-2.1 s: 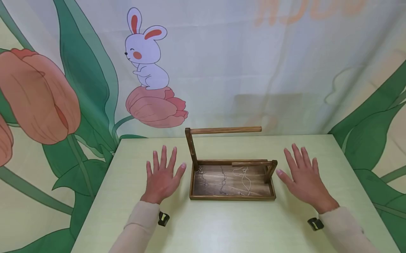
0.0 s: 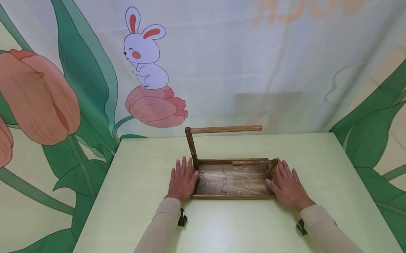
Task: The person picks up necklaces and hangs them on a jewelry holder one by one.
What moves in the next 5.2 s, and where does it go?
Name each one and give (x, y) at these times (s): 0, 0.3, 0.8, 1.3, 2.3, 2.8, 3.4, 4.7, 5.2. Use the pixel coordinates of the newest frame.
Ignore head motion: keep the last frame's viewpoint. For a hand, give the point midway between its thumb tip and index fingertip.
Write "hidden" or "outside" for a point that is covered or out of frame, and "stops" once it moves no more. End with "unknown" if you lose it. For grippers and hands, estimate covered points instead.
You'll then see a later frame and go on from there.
right hand: (260, 167) (260, 168) (260, 173) (259, 181) (238, 180) (234, 179) (235, 181) (236, 181) (233, 177)

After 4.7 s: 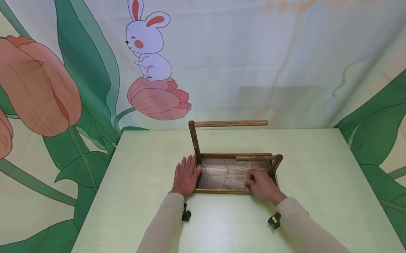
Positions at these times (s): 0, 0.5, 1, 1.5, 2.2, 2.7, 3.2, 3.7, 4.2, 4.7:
light gold chain necklace: (247, 176) (245, 176) (245, 176) (242, 179) (239, 176) (236, 172) (231, 170) (230, 166) (228, 160) (230, 154)
right hand: (238, 176) (236, 173) (235, 171) (233, 167) (231, 160) (229, 156) (226, 151) (225, 145) (224, 137) (225, 132)

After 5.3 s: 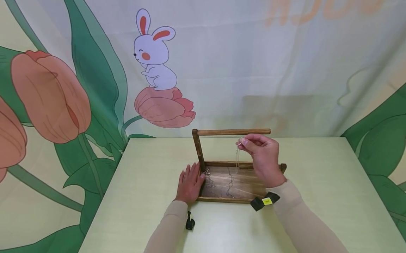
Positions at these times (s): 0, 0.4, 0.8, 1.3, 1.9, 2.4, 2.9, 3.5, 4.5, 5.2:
light gold chain necklace: (238, 158) (242, 157) (247, 155) (254, 154) (267, 150) (271, 148) (268, 146) (265, 143) (252, 141) (245, 142)
right hand: (233, 137) (237, 135) (243, 133) (252, 131) (264, 128) (268, 123) (265, 121) (260, 118) (247, 116) (239, 117)

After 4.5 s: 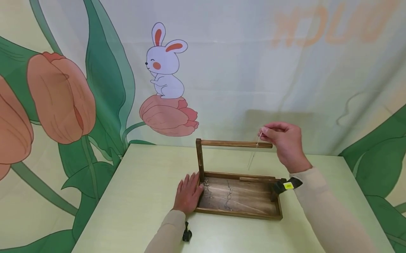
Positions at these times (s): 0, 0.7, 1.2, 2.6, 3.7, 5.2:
light gold chain necklace: (254, 153) (247, 153) (245, 154) (234, 153) (229, 153) (214, 154)
right hand: (250, 128) (243, 129) (239, 130) (230, 130) (223, 130) (208, 130)

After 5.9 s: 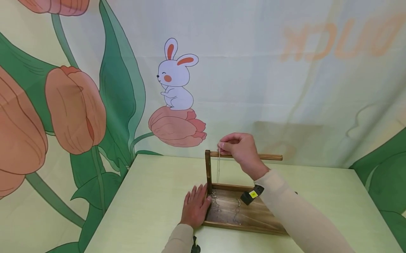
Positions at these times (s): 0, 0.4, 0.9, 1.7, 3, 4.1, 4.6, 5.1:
right hand: (213, 141) (212, 142) (212, 139) (213, 143) (228, 173) (230, 203) (230, 194) (228, 198)

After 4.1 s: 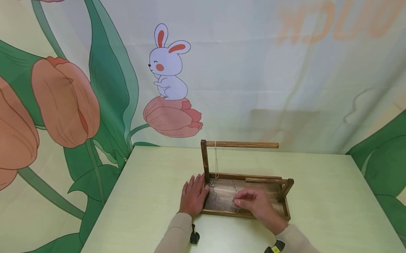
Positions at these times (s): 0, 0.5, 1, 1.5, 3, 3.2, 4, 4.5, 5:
silver necklace with dark beads: (235, 197) (235, 197) (235, 197) (233, 199) (225, 201) (224, 200) (224, 181) (226, 182) (229, 179)
right hand: (226, 192) (228, 184) (226, 188) (224, 194) (220, 192) (218, 189) (220, 166) (221, 167) (223, 165)

